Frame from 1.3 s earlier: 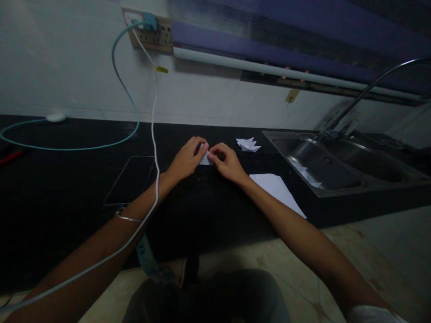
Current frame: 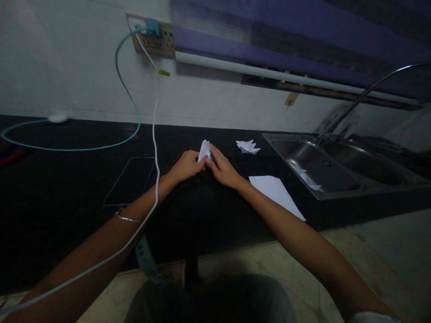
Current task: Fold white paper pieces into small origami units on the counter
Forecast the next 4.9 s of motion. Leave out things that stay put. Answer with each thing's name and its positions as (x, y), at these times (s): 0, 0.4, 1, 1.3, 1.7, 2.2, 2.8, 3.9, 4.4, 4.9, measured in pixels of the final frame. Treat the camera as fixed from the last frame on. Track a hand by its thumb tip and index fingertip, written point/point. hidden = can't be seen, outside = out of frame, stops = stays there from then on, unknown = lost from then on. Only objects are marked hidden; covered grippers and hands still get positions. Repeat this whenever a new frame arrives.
white folded origami paper: (205, 152) (207, 150) (207, 148) (204, 146) (209, 149) (210, 167) (209, 167) (211, 159) (208, 166) (211, 163)
left hand: (209, 159)/(205, 169) (209, 154)/(205, 166) (210, 153)/(205, 166) (206, 150)/(203, 164) (210, 154)/(208, 164) (210, 168)/(209, 163) (210, 167)/(209, 165) (202, 160)/(206, 158) (209, 161)/(204, 171) (214, 168)/(208, 176)
right hand: (206, 160)/(205, 144) (211, 158)/(209, 142) (210, 160)/(209, 145) (207, 163)/(206, 147) (213, 154)/(213, 157) (213, 166)/(213, 162) (211, 166)/(213, 165) (218, 160)/(216, 156) (216, 164)/(211, 162) (216, 158)/(214, 146)

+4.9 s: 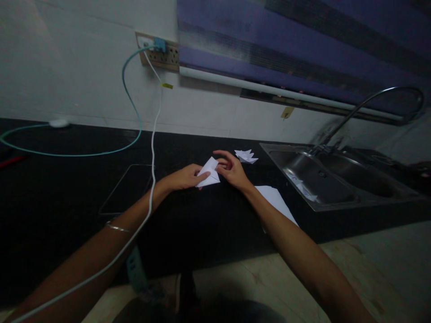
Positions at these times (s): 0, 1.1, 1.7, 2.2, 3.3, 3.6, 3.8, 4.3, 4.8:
white folded origami paper: (209, 172) (214, 167) (214, 162) (209, 162) (210, 157) (208, 153) stops
left hand: (212, 177)/(206, 185) (213, 175)/(202, 191) (209, 167)/(208, 173) (208, 164)/(210, 161) (202, 157)/(205, 154) (201, 156)/(201, 154) (201, 155)/(200, 155) (200, 154)/(200, 150) (201, 154)/(200, 151)
right hand: (214, 167)/(213, 155) (219, 158)/(219, 166) (222, 156)/(224, 168) (216, 161)/(213, 161) (221, 156)/(216, 161) (220, 159)/(216, 157) (220, 160)/(216, 156) (220, 158)/(215, 159) (220, 155)/(218, 157)

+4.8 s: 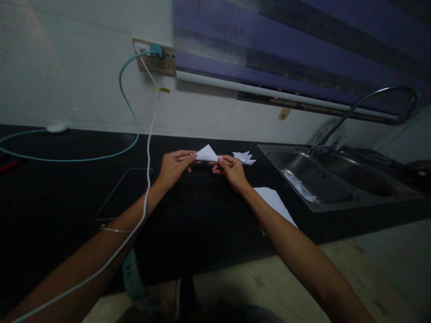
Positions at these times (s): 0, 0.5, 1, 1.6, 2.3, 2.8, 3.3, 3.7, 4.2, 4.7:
white folded origami paper: (207, 154) (203, 156) (199, 158) (201, 158) (198, 159) (197, 165) (200, 159) (197, 156) stops
left hand: (198, 156)/(198, 153) (204, 161)/(206, 165) (209, 166)/(207, 168) (190, 148)/(203, 169) (198, 162)/(198, 167) (200, 169)/(201, 170) (206, 167)/(205, 173) (203, 162)/(201, 170) (204, 163)/(203, 170) (207, 163)/(206, 167)
right hand: (218, 158)/(216, 159) (215, 160)/(213, 162) (211, 162)/(210, 165) (212, 163)/(211, 165) (210, 166)/(204, 167) (207, 174)/(204, 172) (211, 165)/(215, 165) (212, 165)/(208, 166) (211, 165)/(215, 159) (212, 163)/(211, 161)

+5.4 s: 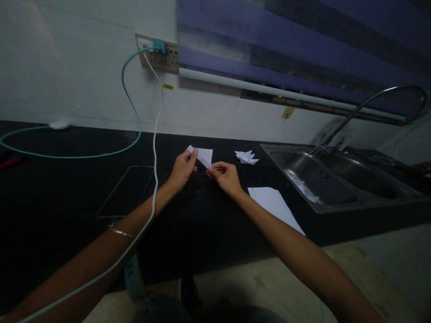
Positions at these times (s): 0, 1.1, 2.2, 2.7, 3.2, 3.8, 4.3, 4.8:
white folded origami paper: (203, 156) (203, 179) (208, 171) (209, 172) (207, 173) stops
left hand: (199, 150)/(199, 159) (212, 172)/(214, 179) (209, 167)/(206, 174) (210, 168)/(208, 174) (209, 169)/(208, 175) (209, 170)/(206, 179) (208, 174)/(210, 177) (208, 178)/(211, 178)
right hand: (206, 169)/(208, 170) (211, 167)/(211, 172) (214, 162)/(210, 162) (212, 164)/(209, 166) (212, 163)/(212, 164) (212, 165)/(213, 168) (215, 163)/(216, 167) (214, 162)/(216, 165)

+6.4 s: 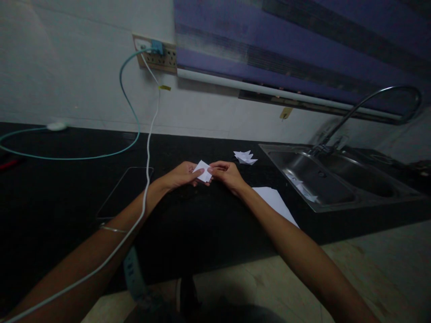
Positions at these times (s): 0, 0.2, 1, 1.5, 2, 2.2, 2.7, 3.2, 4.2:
white folded origami paper: (203, 171) (205, 170) (201, 174) (205, 161) stops
left hand: (211, 172)/(208, 181) (208, 165)/(210, 177) (204, 164)/(203, 173) (200, 161)/(202, 148) (203, 164)/(204, 164) (204, 163)/(206, 159) (204, 162)/(204, 155) (206, 165)/(205, 166) (204, 164)/(206, 169)
right hand: (208, 170)/(209, 169) (210, 169)/(212, 167) (208, 173)/(206, 163) (213, 165)/(211, 159) (215, 163)/(213, 162) (215, 162)/(213, 163) (215, 163)/(218, 157) (213, 165)/(216, 162) (216, 161)/(213, 163)

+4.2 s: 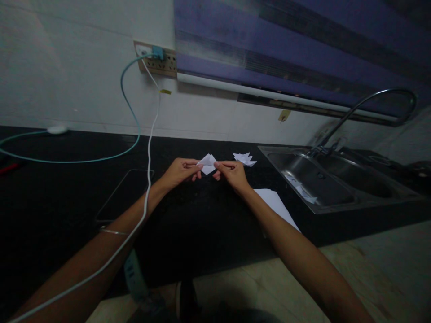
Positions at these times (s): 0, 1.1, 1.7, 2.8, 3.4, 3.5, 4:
left hand: (204, 167)/(206, 171) (203, 168)/(206, 161) (201, 166)/(202, 167) (205, 168)/(207, 163) (206, 166)/(211, 161) (209, 167)/(213, 173) (212, 167)/(209, 179)

